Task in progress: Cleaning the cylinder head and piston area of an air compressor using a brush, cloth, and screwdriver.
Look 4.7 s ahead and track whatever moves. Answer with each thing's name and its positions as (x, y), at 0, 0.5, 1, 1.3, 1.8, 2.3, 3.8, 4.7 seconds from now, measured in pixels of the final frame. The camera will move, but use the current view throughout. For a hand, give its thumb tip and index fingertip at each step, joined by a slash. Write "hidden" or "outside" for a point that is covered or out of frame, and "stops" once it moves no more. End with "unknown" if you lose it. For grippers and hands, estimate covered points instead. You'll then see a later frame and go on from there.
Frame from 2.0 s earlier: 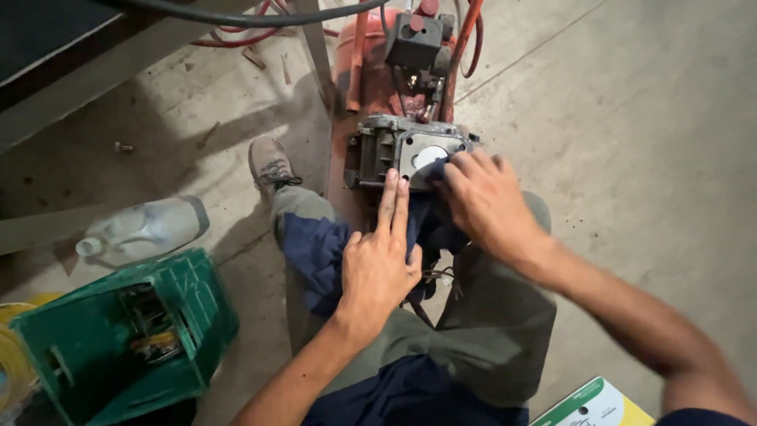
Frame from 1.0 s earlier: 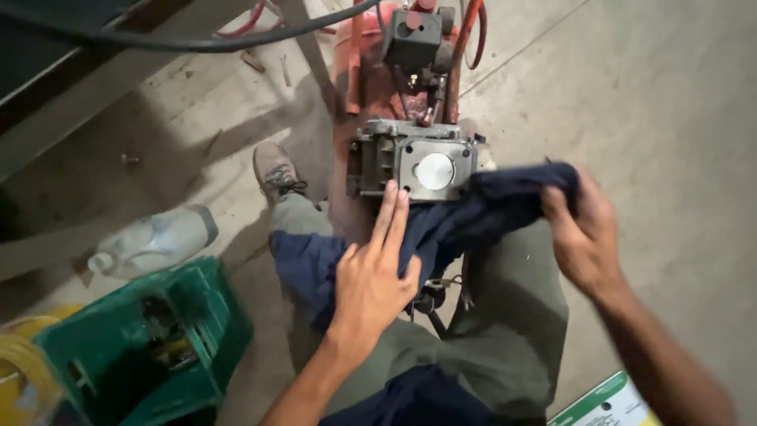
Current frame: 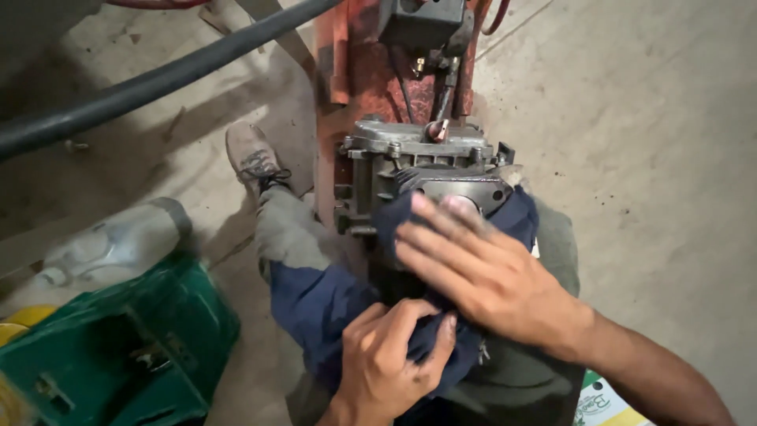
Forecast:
dark blue cloth: (384, 290) (388, 326) (409, 334) (399, 335) (395, 412) outside hidden hidden
small black brush: hidden hidden hidden hidden hidden hidden (705, 405) (570, 263)
left hand: (449, 314)/(437, 318) (445, 352)/(435, 346) (463, 354)/(455, 345) (474, 352)/(465, 345) outside outside outside (477, 264)/(476, 164)
right hand: (439, 266)/(404, 240) (474, 313)/(449, 281) (530, 310)/(513, 259) (513, 262)/(498, 213) outside/(485, 365) outside outside (524, 264)/(521, 245)

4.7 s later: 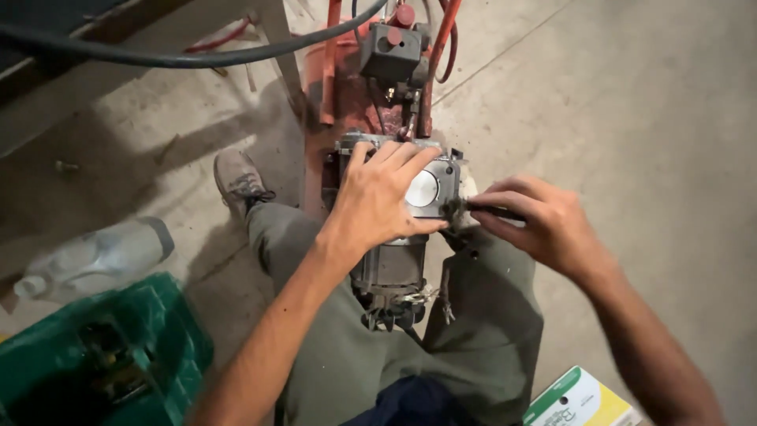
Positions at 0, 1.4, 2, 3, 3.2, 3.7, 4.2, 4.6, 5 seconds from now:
small black brush: (503, 214) (501, 204) (502, 179) (498, 208) (485, 207) (480, 208) (476, 218) (494, 201) (475, 174)
left hand: (442, 229)/(437, 152) (440, 231)/(434, 153) (441, 232)/(434, 155) (444, 223)/(436, 157) (445, 226)/(436, 158) (446, 225)/(432, 156) (437, 219)/(432, 155) (435, 229)/(431, 155) (433, 230)/(408, 111)
right hand: (474, 221)/(470, 204) (469, 210)/(469, 204) (463, 196)/(472, 196) (451, 225)/(454, 222) (449, 226)/(452, 222) (445, 221)/(450, 218) (447, 230)/(446, 222) (459, 211)/(466, 202) (442, 185)/(450, 181)

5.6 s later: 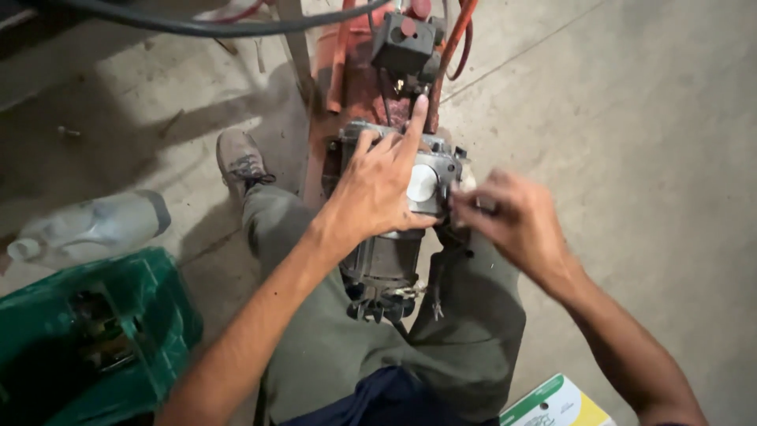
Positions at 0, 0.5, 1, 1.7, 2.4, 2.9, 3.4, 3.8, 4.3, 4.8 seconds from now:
small black brush: (487, 206) (478, 180) (468, 232) (487, 225) (425, 203) (420, 205) (491, 81) (171, 184) outside hidden
green-handled screwdriver: hidden hidden hidden hidden hidden hidden hidden hidden outside (356, 173)
left hand: (431, 225)/(420, 105) (430, 222)/(420, 102) (423, 217)/(421, 104) (425, 225)/(421, 106) (418, 225)/(381, 101) (414, 219)/(382, 100) (421, 222)/(378, 100) (319, 293)/(279, 224) (192, 407)/(123, 390) (240, 394)/(202, 369)
right hand: (450, 205)/(457, 200) (442, 178)/(449, 175) (437, 213)/(444, 213) (459, 211)/(468, 205) (403, 208)/(409, 206) (395, 208)/(402, 204) (459, 89)/(466, 79) (40, 275)/(75, 219) outside (326, 190)/(372, 189)

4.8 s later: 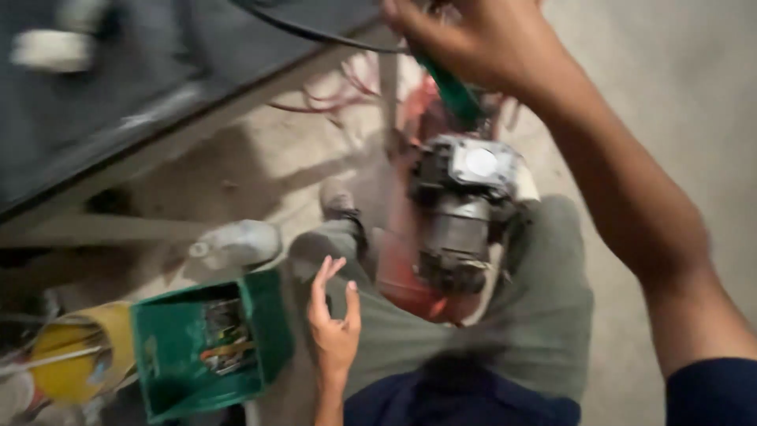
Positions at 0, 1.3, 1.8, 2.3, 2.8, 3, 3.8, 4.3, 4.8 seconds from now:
green-handled screwdriver: (432, 65) (527, 192) (525, 192) (509, 194) (473, 203) (468, 207) (531, 167) (530, 167) (529, 155)
left hand: (352, 284)/(331, 259) (454, 151)/(457, 135) (454, 152)/(458, 135) (452, 150)/(458, 134) (450, 152)/(456, 134) stops
right hand: (423, 51)/(438, 63) (546, 212)/(515, 186) (542, 208)/(514, 189) (517, 215)/(500, 200) (468, 218)/(469, 208) (466, 219)/(469, 209) (534, 173)/(520, 161) (533, 173)/(519, 162) (534, 162)/(518, 154)

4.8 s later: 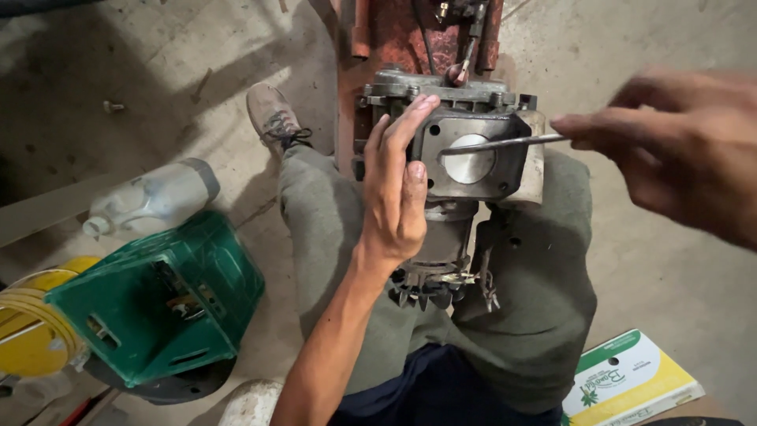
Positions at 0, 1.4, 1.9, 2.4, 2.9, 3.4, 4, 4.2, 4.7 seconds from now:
dark blue cloth: hidden outside outside outside outside (181, 389) (653, 244) (640, 135) (582, 181)
left hand: (415, 164)/(431, 110) (269, 328)/(252, 316) unknown

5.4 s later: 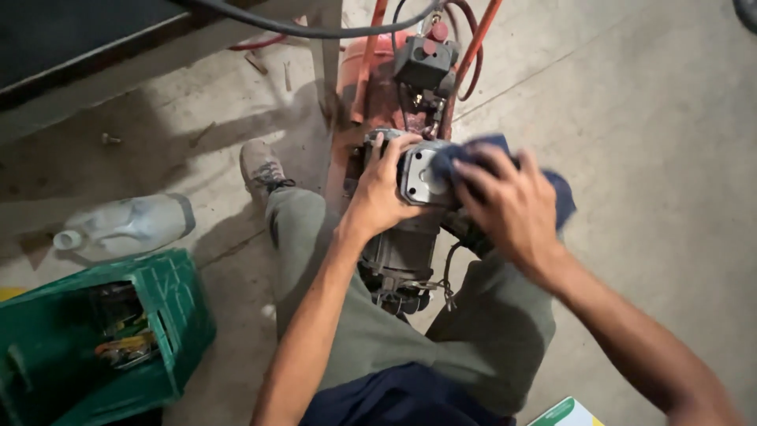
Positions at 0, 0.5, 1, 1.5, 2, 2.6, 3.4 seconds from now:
dark blue cloth: (497, 172) (482, 177) (502, 154) (561, 165) (515, 223) (500, 222) (510, 220)
right hand: (463, 188)/(460, 169) (462, 173)/(461, 145) (457, 168)/(442, 153) (503, 172)/(490, 159) (463, 259)/(445, 251) (451, 244)/(435, 225) (476, 225)/(474, 209)

